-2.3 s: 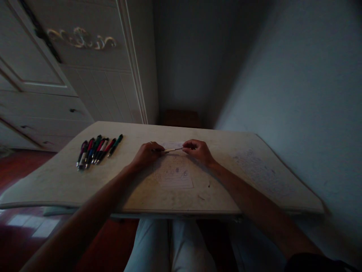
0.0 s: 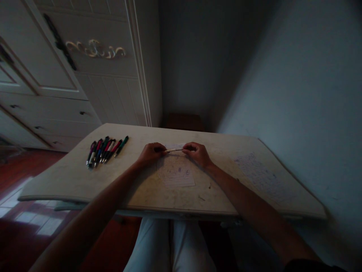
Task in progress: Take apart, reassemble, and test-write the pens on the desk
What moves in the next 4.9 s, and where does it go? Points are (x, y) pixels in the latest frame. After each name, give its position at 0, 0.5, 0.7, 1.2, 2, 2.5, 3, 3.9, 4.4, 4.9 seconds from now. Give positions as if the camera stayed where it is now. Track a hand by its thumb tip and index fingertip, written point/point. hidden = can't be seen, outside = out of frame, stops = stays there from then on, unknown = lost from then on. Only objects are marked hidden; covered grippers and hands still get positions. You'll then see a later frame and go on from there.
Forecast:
black pen grip section: hidden hidden hidden (194, 149) (193, 145) (192, 146) (188, 147) (184, 150) (184, 150) (183, 147)
right hand: (182, 151)/(183, 149) (182, 152)/(182, 145) (189, 147)/(190, 136) (196, 150)/(195, 150) (196, 146)/(193, 144) (194, 147)/(192, 146) (190, 149)/(188, 148) (187, 151)/(184, 150) (186, 151)/(183, 150) (185, 148)/(183, 148)

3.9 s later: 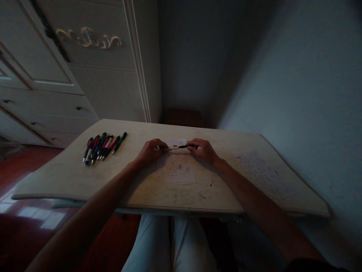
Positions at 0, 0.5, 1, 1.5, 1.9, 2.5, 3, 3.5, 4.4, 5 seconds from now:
white pen barrel with clip: (159, 147) (159, 147) (160, 146) (158, 146) (152, 148) (155, 146) (159, 147) (164, 148) (166, 147) (168, 145)
left hand: (168, 150)/(168, 149) (169, 150)/(168, 148) (169, 149)/(167, 144) (165, 147)/(164, 142) (158, 151)/(158, 148) (161, 146)/(159, 147) (167, 149)/(165, 148) (173, 150)/(169, 149) (170, 148)/(171, 148) (172, 145)/(170, 145)

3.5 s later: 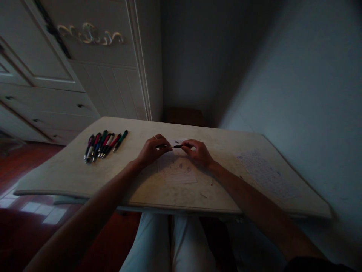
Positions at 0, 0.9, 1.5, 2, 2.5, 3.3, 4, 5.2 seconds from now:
white pen barrel with clip: (165, 147) (167, 145) (169, 143) (168, 143) (169, 141) (170, 142) (170, 141) (172, 139)
black pen grip section: (179, 147) (181, 145) (182, 142) (182, 143) (182, 141) (183, 142) (183, 142) (185, 139)
left hand: (174, 148)/(170, 147) (171, 146)/(171, 146) (173, 144)/(171, 143) (173, 145)/(172, 144) (173, 143)/(173, 140) (170, 142)/(171, 144) (171, 142)/(171, 144) (165, 134)/(166, 144)
right hand: (182, 147)/(180, 147) (185, 146)/(183, 145) (186, 142)/(184, 143) (186, 143)/(185, 144) (185, 141)/(184, 144) (186, 141)/(186, 143) (186, 142)/(185, 144) (189, 139)/(188, 142)

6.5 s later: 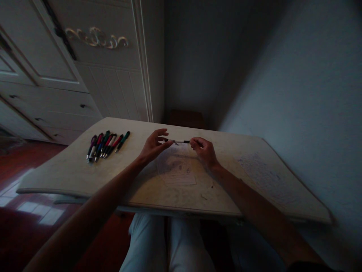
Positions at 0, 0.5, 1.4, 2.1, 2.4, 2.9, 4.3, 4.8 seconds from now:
white pen barrel with clip: (174, 141) (174, 141) (174, 143) (173, 142) (163, 133) (166, 137) (164, 137) (167, 138)
black pen grip section: (188, 142) (188, 141) (188, 143) (186, 145) (179, 132) (178, 140) (177, 140) (181, 139)
small pen tip cone: (177, 144) (177, 144) (177, 144) (177, 144) (177, 144) hidden (186, 144) (191, 140)
left hand: (172, 142)/(168, 133) (172, 144)/(167, 131) (170, 141)/(169, 149) (167, 141)/(171, 140) (160, 134)/(160, 133) (162, 136)/(162, 137) (162, 134)/(161, 136) (164, 140)/(165, 135)
right hand: (191, 141)/(190, 144) (191, 141)/(189, 144) (190, 143)/(188, 145) (186, 144)/(185, 147) (190, 140)/(187, 135) (179, 146)/(180, 147) (184, 146)/(184, 147) (190, 141)/(189, 140)

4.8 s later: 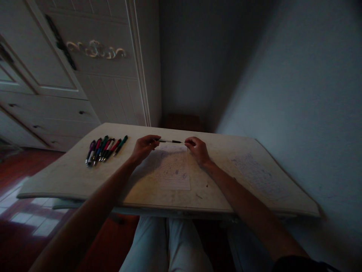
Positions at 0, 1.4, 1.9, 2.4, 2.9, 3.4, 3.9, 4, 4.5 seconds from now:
left hand: (160, 143)/(161, 138) (160, 143)/(160, 139) (160, 143)/(160, 139) (162, 142)/(162, 139) (162, 145)/(160, 134) (161, 140)/(159, 144) (161, 141)/(160, 144) (163, 144)/(160, 144) (160, 140)/(159, 149)

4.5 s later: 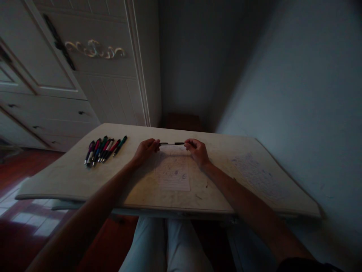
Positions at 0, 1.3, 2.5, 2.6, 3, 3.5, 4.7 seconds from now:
white pen barrel with clip: (166, 144) (168, 145) (169, 143) (169, 143) (170, 145) (170, 145) (140, 144)
black pen grip section: (179, 144) (181, 143) (182, 142) (182, 142) (183, 144) (183, 144) (146, 157)
small pen tip cone: (185, 144) (186, 143) (188, 142) (188, 142) (189, 144) (189, 144) (149, 163)
left hand: (160, 140)/(158, 149) (163, 144)/(161, 150) (163, 143)/(164, 146) (161, 140)/(162, 150) (164, 145)/(163, 151) (164, 147)/(165, 147) (138, 132)/(140, 136)

